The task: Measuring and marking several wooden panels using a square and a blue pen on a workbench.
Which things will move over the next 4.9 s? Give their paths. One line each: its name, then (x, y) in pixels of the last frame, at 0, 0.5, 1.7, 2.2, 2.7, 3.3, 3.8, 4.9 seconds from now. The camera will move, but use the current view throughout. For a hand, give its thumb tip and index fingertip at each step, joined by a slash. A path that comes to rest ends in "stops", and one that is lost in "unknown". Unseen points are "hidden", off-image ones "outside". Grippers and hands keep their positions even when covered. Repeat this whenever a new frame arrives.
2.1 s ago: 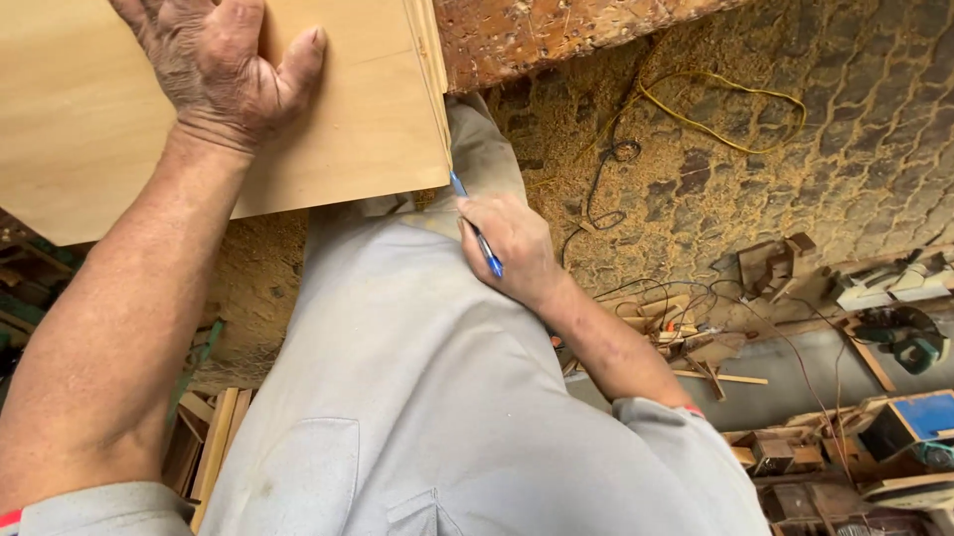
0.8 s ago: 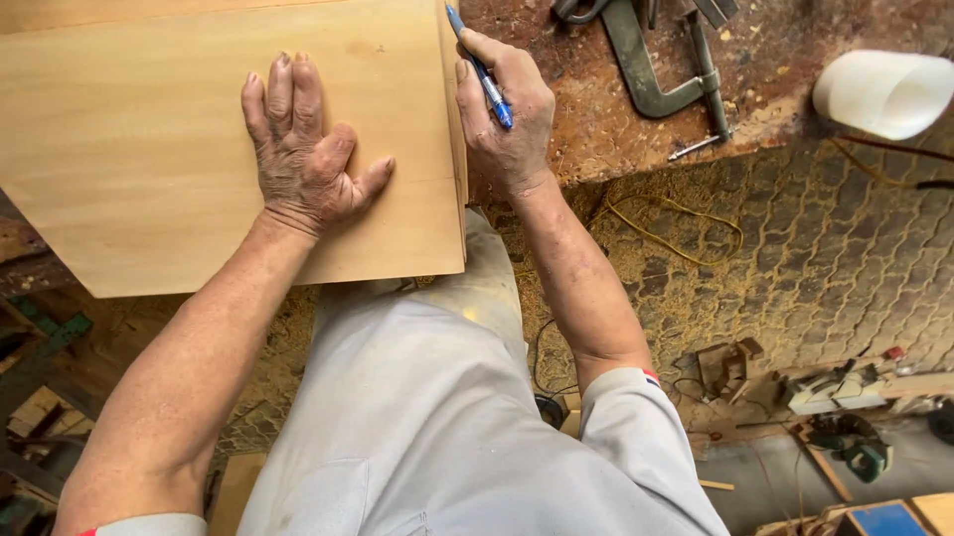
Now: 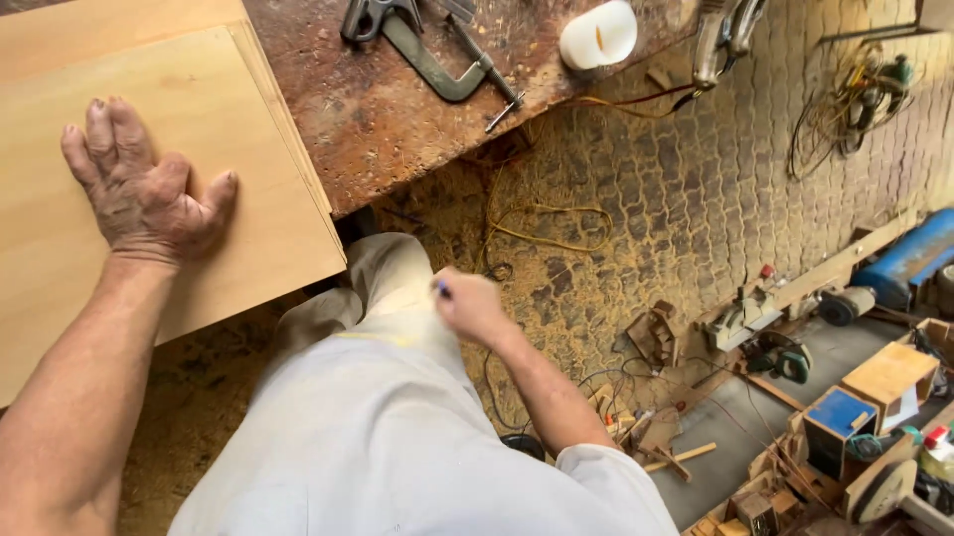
blue pen: (444, 289) (681, 37) hidden hidden hidden hidden (699, 0) (699, 0)
light wooden panel: (142, 208) (142, 208) (27, 317) outside outside outside hidden hidden
left hand: (214, 181)/(178, 193) (233, 190)/(184, 203) (13, 383)/(29, 391) (15, 455)/(27, 438) outside outside outside outside/(60, 372)
right hand: (438, 285)/(437, 284) (656, 47)/(671, 57) unknown

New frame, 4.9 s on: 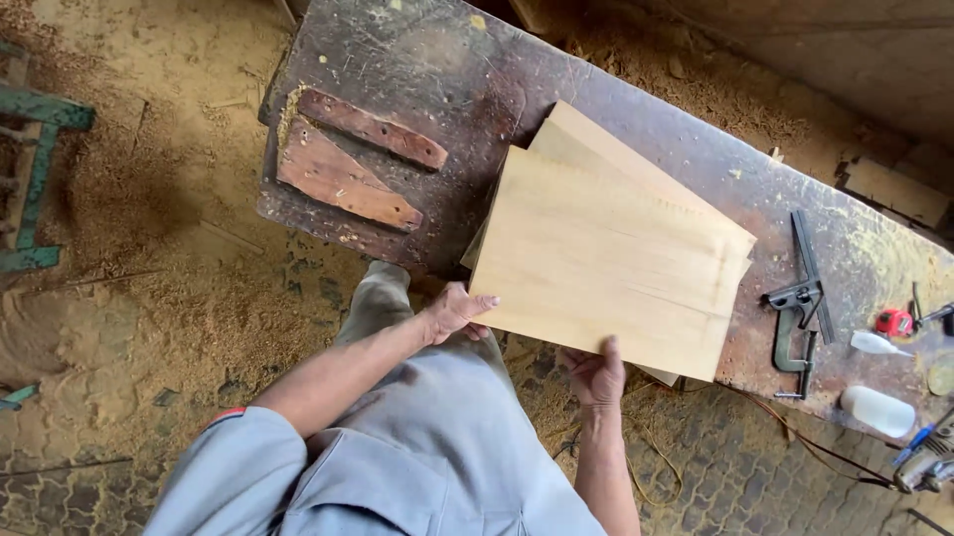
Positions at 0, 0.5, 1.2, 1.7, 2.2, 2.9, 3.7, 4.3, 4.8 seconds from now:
light wooden panel: (604, 265) (414, 63) (371, 45) (525, 75) stops
light wooden panel: (589, 156) (589, 156) (589, 156) (605, 226) (640, 219) (310, 0) hidden hidden (495, 41)
light wooden panel: (656, 176) (656, 176) (656, 176) (656, 176) (656, 176) (656, 176) (606, 225) (562, 292) (466, 285)
left hand: (497, 297)/(496, 308) (278, 113)/(291, 113) (257, 43)/(227, 52) (436, 183)/(426, 187) (519, 247)/(501, 240) (184, 64)/(160, 73) (466, 192)/(460, 189) (486, 338)/(474, 339) (416, 370)/(418, 373)
right hand: (611, 335)/(590, 334) (469, 140)/(463, 138) (475, 319)/(475, 321) (658, 352)/(673, 365) (703, 340)/(690, 358) (494, 60)/(501, 85) (701, 297)/(714, 304) (661, 260)/(676, 253) (552, 283)/(546, 243)

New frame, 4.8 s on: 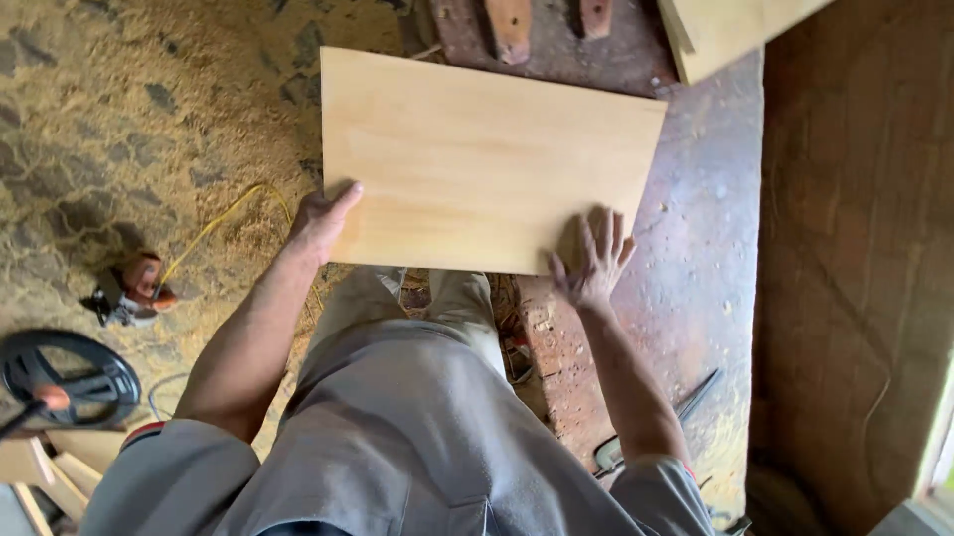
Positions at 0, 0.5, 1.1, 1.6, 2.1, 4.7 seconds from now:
light wooden panel: (484, 167) (504, 150) (502, 166) (493, 113) (484, 62) (484, 62)
black C-clamp: (715, 524) (715, 524) (715, 524) (715, 524) (715, 524) outside
left hand: (365, 185)/(357, 191) (374, 195)/(369, 209) (410, 217)/(413, 206) unknown
right hand: (553, 245)/(589, 210) (567, 232)/(596, 186) (495, 359)/(517, 344) (539, 451)/(549, 447) (495, 454)/(496, 449) outside

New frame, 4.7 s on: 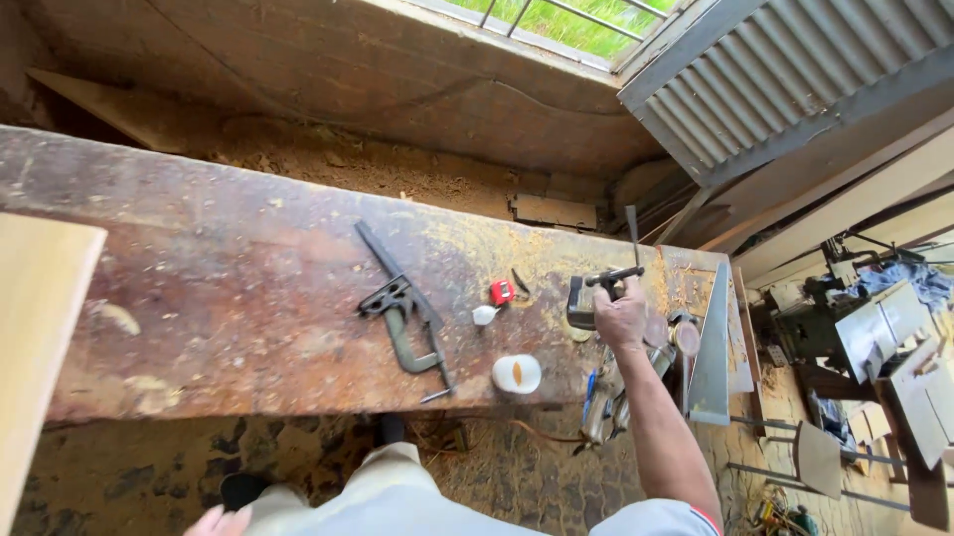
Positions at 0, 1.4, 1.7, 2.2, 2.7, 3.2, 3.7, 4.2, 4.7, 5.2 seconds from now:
black C-clamp: (593, 295) outside outside outside outside outside outside outside outside outside
left hand: (251, 499)/(230, 491) (109, 510)/(107, 507) (67, 451)/(68, 453) (23, 408)/(29, 416) (17, 408)/(29, 418) (18, 402)/(19, 400) (8, 416)/(3, 420) outside/(2, 427) outside/(14, 404) (21, 405)/(25, 403)
right hand: (594, 290)/(600, 277) outside outside outside outside outside outside outside outside outside

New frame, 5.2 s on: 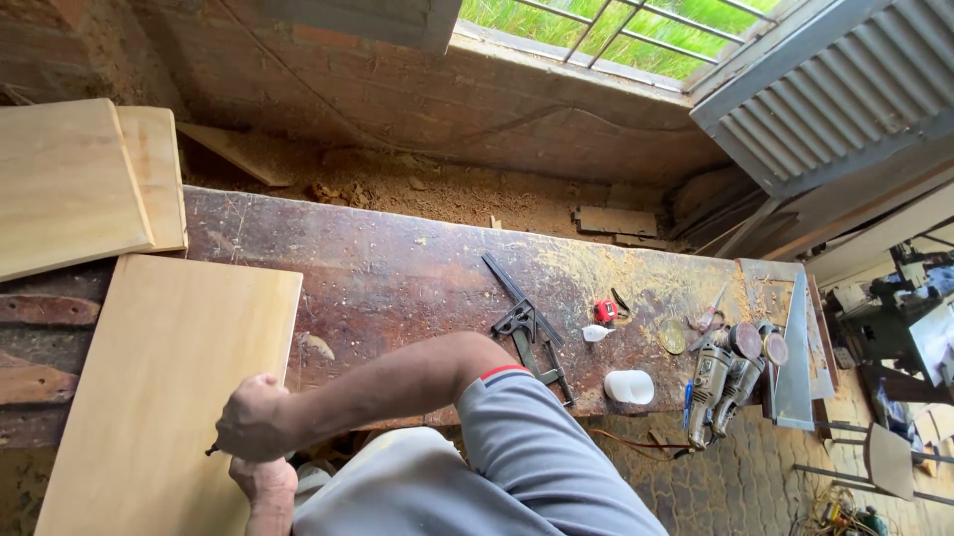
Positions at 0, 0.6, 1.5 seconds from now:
black C-clamp: (224, 450) (254, 444) (247, 442)
left hand: (263, 425)/(261, 424) (249, 429)/(254, 420) (288, 426)/(289, 429)
right hand: (242, 453)/(253, 435) (233, 460)/(219, 441) (234, 473)/(229, 432)

